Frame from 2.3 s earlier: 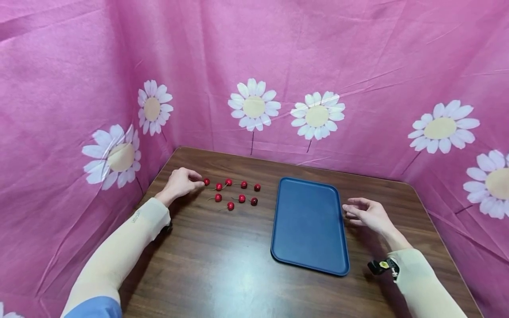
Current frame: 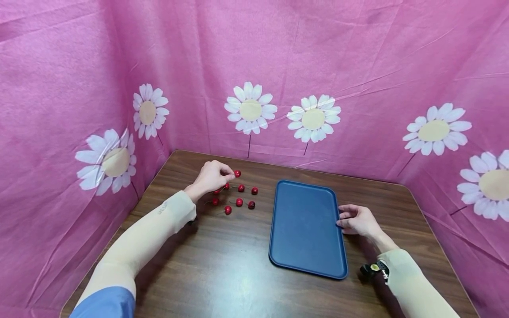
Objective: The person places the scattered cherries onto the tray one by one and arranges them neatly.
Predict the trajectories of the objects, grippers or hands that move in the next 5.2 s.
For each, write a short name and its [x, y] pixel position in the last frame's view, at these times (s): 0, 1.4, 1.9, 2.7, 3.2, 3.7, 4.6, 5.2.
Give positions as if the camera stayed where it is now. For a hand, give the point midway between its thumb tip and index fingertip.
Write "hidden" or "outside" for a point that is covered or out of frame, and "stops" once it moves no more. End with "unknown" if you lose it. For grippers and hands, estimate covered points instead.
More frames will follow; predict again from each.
red cherry: [238, 173] [299, 189] [318, 195] [325, 203] stops
left hand: [238, 177] [301, 192] [321, 196] [329, 205] [330, 205] [330, 205] [328, 201] [297, 195]

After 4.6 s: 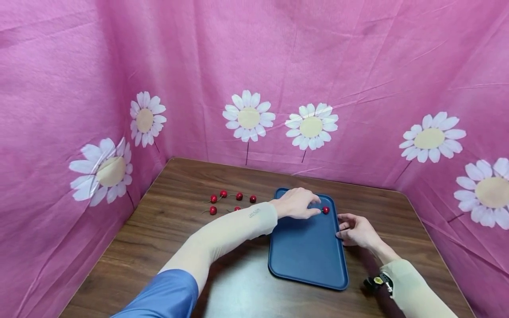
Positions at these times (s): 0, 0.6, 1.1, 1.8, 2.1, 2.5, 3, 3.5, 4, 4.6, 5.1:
red cherry: [213, 199] [213, 199] [213, 199] [213, 199] [213, 199] [213, 199] [214, 199] [216, 199] [221, 194] [243, 189] [266, 191]
left hand: [327, 209] [296, 203] [270, 197] [231, 187] [217, 197] [214, 203] [214, 203] [215, 202] [221, 196] [243, 192] [267, 193]

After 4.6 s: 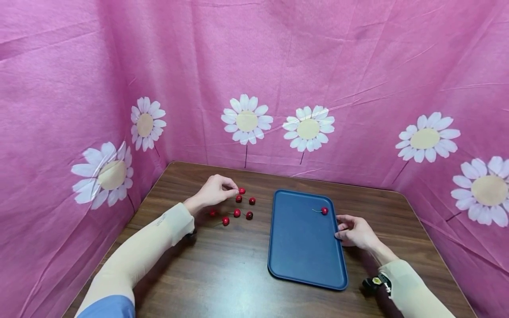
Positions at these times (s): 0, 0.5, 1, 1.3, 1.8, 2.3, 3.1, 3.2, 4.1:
red cherry: [242, 191] [264, 192] [288, 194] [302, 199] [310, 203] [306, 207] stops
left hand: [242, 194] [266, 195] [290, 196] [304, 200] [314, 204] [309, 208] stops

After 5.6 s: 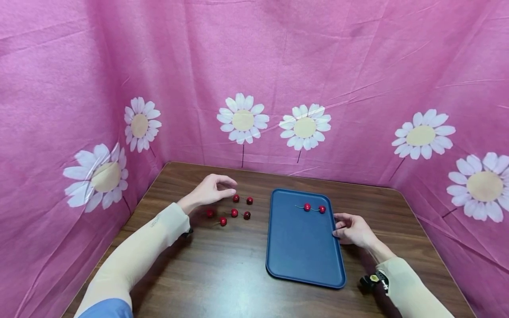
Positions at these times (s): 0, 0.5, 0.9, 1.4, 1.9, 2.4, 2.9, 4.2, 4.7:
red cherry: [220, 196] [220, 196] [220, 196] [222, 197] [223, 197] [223, 198] [227, 192] [277, 191] [288, 198]
left hand: [240, 190] [221, 198] [221, 200] [223, 201] [223, 200] [223, 200] [226, 195] [278, 193] [291, 199]

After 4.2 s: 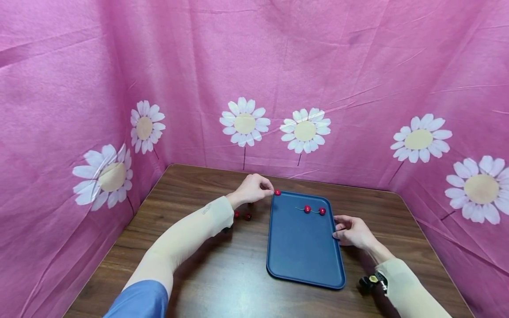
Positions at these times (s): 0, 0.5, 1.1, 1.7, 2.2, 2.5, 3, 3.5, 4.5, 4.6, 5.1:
red cherry: [278, 193] [289, 199] [290, 207] stops
left hand: [278, 194] [291, 201] [292, 207] [290, 207] [291, 206] [293, 203] [281, 197] [254, 194] [211, 216] stops

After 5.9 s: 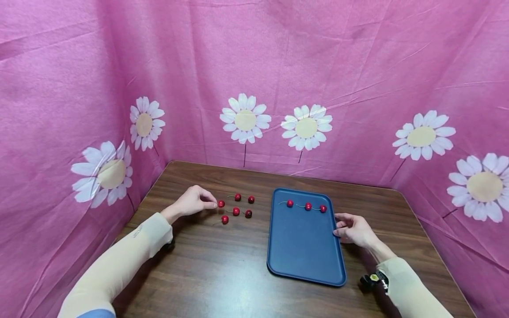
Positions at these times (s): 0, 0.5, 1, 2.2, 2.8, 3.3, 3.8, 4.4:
red cherry: [221, 204] [241, 197] [265, 195] [313, 213] [324, 220] stops
left hand: [220, 208] [240, 201] [266, 199] [316, 214] [328, 223] [328, 224] [328, 225] [327, 221]

